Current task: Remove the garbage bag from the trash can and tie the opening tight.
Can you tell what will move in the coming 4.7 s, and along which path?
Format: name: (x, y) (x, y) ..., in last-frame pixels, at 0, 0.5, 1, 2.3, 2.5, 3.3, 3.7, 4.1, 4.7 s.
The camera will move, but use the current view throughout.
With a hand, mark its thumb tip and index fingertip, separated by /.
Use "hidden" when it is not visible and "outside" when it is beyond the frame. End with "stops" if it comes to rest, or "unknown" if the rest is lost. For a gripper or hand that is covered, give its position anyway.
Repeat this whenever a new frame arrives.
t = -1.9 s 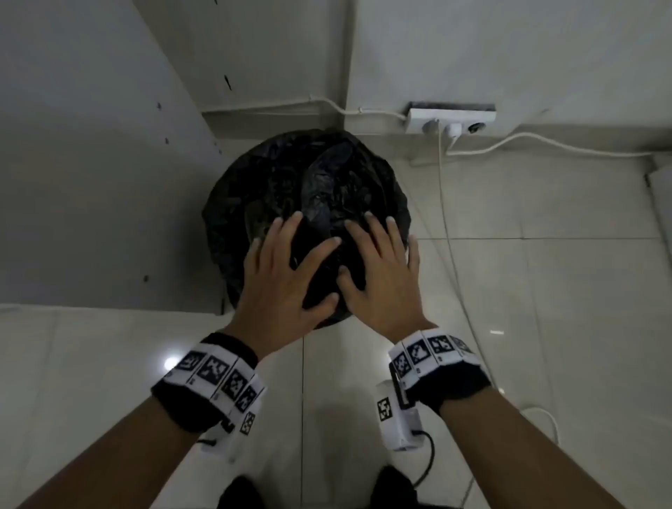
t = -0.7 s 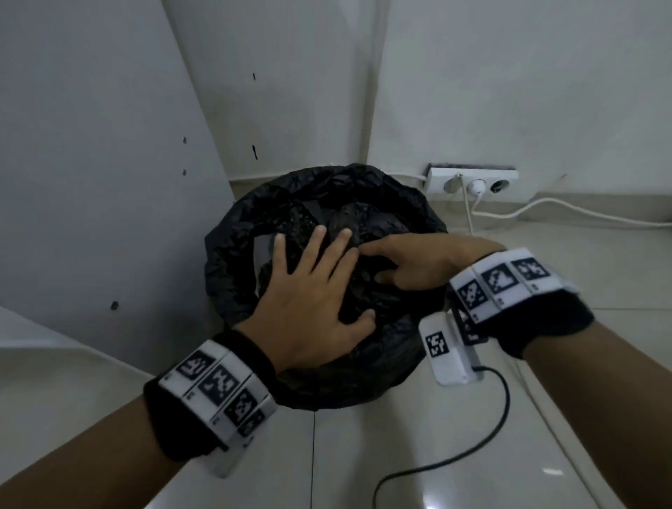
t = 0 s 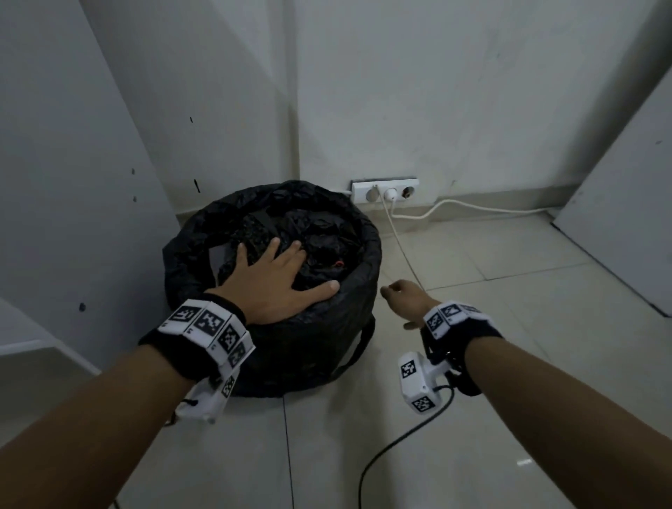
black garbage bag with red drawstring: (273, 281) (273, 287) (285, 274) (279, 267) (278, 268) (283, 267) (309, 265) (298, 263) (301, 203)
left hand: (337, 287)/(309, 249) (338, 292)/(308, 248) (338, 292)/(311, 249) (183, 243)/(196, 255) (255, 263)/(249, 279) (209, 213)/(220, 237) (303, 239)/(299, 253) (261, 217)/(255, 230) (284, 76)/(291, 86)
right hand: (383, 286)/(390, 299) (360, 289)/(359, 309) (377, 240)/(366, 250) (290, 251)/(296, 215) (281, 266)/(275, 215) (295, 257)/(292, 231) (339, 237)/(342, 227) (325, 234)/(323, 223) (317, 65)/(307, 63)

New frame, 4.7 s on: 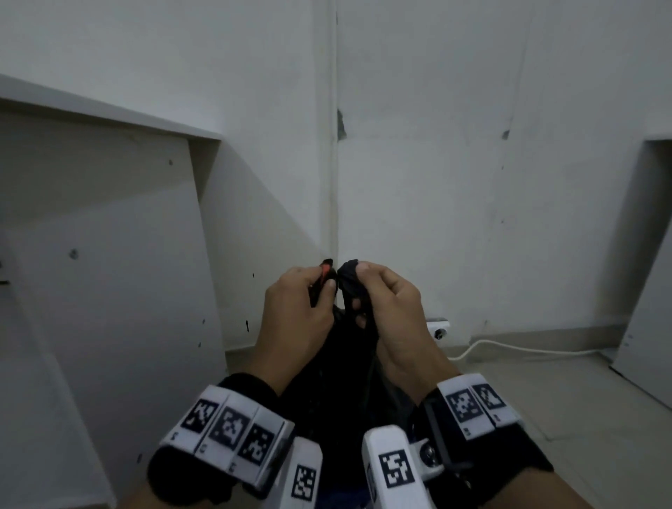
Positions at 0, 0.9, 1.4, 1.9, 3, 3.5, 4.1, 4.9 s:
black garbage bag with red drawstring: (341, 373) (345, 373) (353, 381) (357, 387) (363, 375) (353, 397) (360, 400) (361, 397)
left hand: (332, 278)/(336, 281) (351, 292)/(342, 272) (342, 290)/(342, 278) (350, 280)/(357, 271) (383, 265)/(392, 268) (359, 302)/(365, 331) (386, 298)/(365, 338) (347, 283)/(359, 293)
right hand: (355, 270)/(348, 269) (354, 286)/(350, 281) (350, 298)/(345, 295) (350, 270)/(339, 284) (379, 239)/(370, 239) (400, 221)/(401, 226) (380, 233)/(372, 265) (362, 258)/(342, 266)

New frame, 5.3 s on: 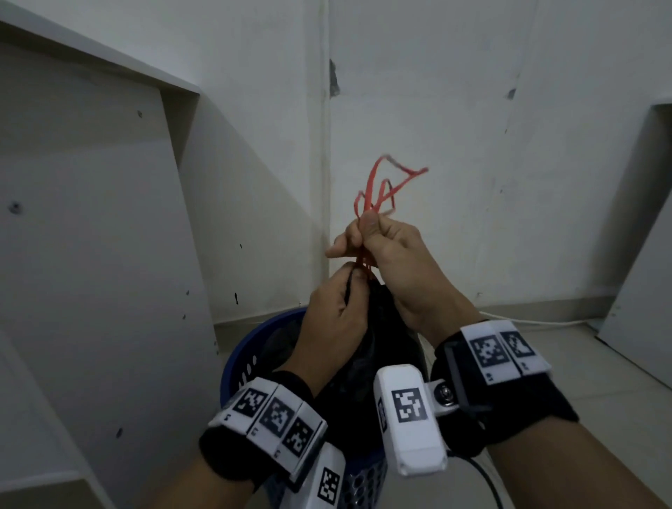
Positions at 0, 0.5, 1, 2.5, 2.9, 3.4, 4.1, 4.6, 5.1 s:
black garbage bag with red drawstring: (355, 373) (360, 374) (357, 367) (326, 344) (328, 349) (324, 346) (326, 349) (330, 357) (327, 363)
left hand: (361, 270)/(369, 294) (366, 266)/(377, 289) (336, 249)/(349, 265) (305, 242)/(295, 237) (333, 261)/(343, 226) (304, 233)/(315, 246) (315, 232)/(325, 259) (335, 303)/(336, 260) (316, 275)/(302, 310)
right hand: (363, 209)/(351, 243) (355, 206)/(345, 242) (346, 243)/(336, 255) (330, 259)/(335, 270) (336, 251)/(339, 269) (348, 229)/(343, 235) (326, 263)/(326, 260) (336, 252)/(349, 261) (323, 294)/(319, 279)

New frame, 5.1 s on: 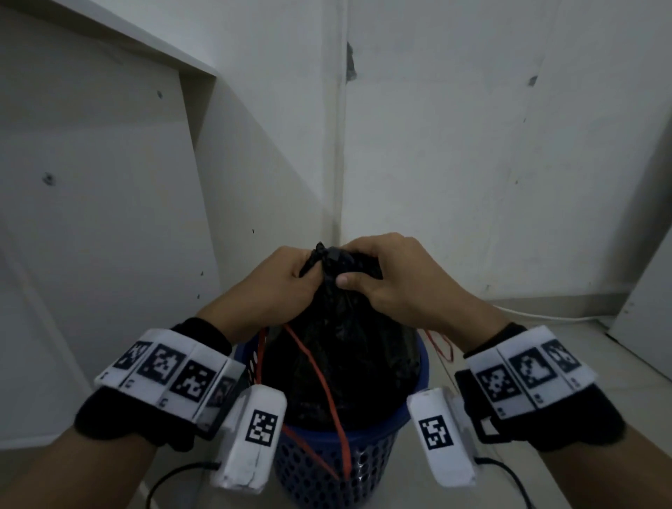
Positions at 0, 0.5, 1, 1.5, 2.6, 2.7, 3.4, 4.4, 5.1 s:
black garbage bag with red drawstring: (340, 341) (348, 344) (354, 351) (345, 363) (344, 373) (343, 375) (339, 391) (339, 399) (341, 391)
left hand: (332, 256)/(317, 289) (367, 272)/(343, 286) (338, 265)/(356, 277) (337, 263)/(361, 280) (342, 286)/(326, 324) (341, 289)/(324, 317) (342, 339)/(326, 355) (335, 344)/(325, 362) (350, 360)/(347, 359)
right hand: (338, 275)/(334, 260) (362, 250)/(364, 272) (339, 294)/(345, 249) (346, 275)/(339, 272) (348, 310)/(353, 314) (348, 305)/(356, 319) (343, 368)/(337, 327) (345, 372)/(345, 334) (368, 356)/(375, 365)

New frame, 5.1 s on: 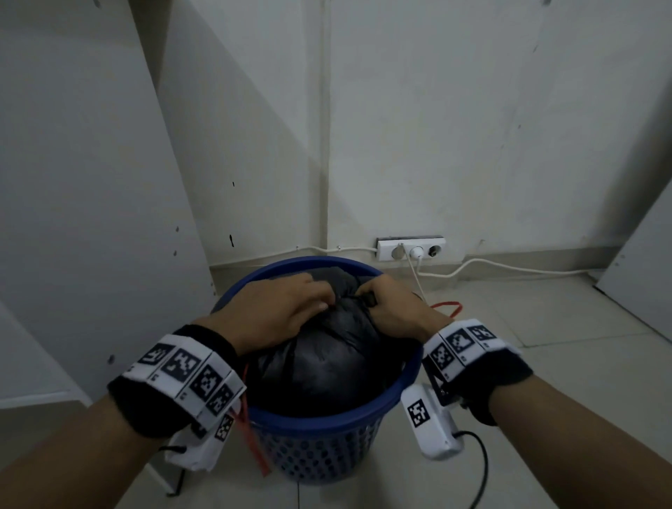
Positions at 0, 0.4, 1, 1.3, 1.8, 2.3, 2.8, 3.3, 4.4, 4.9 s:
black garbage bag with red drawstring: (328, 344) (329, 346) (318, 351) (314, 344) (305, 342) (300, 344) (301, 341) (310, 341) stops
left hand: (336, 313)/(333, 312) (330, 324)/(320, 335) (323, 308)/(293, 330) (296, 313)/(300, 324) (229, 291)/(259, 313) (254, 288)/(271, 297) (304, 277)/(301, 299) (272, 270)/(280, 291) (310, 302)/(310, 312) (293, 288)/(301, 288)
right hand: (356, 309)/(363, 318) (353, 302)/(369, 286) (331, 284)/(322, 307) (311, 314)/(293, 294) (305, 301)/(288, 294) (302, 298)/(318, 279) (305, 288)/(297, 283) (323, 279)/(317, 273) (320, 295)/(314, 303) (332, 289)/(330, 301)

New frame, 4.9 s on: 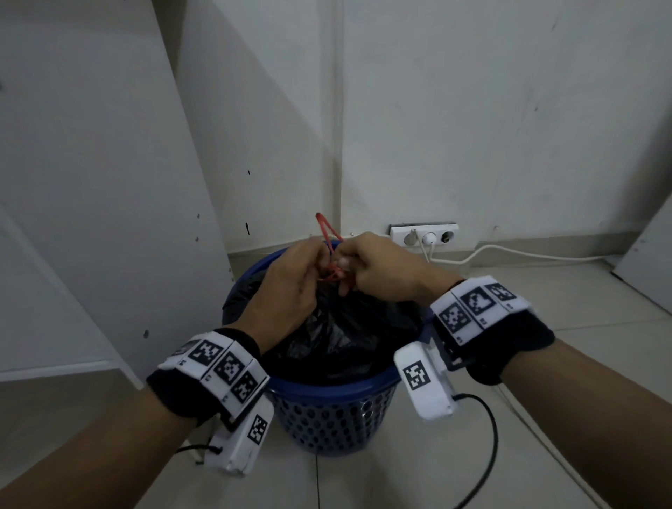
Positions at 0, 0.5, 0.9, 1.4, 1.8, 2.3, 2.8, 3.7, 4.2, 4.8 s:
left hand: (313, 267)/(320, 266) (344, 275)/(333, 281) (303, 226)/(320, 241) (240, 196)/(241, 220) (311, 239)/(303, 239) (314, 264)/(294, 267) (285, 257)/(274, 269) (272, 214)/(272, 222) (322, 250)/(304, 239) (305, 256)/(276, 259)
right hand: (350, 268)/(347, 280) (347, 252)/(341, 271) (364, 229)/(356, 232) (404, 218)/(409, 214) (361, 261)/(377, 256) (384, 235)/(421, 247) (428, 214)/(444, 236) (366, 239)/(373, 241) (370, 234)/(405, 248) (372, 238)/(418, 252)

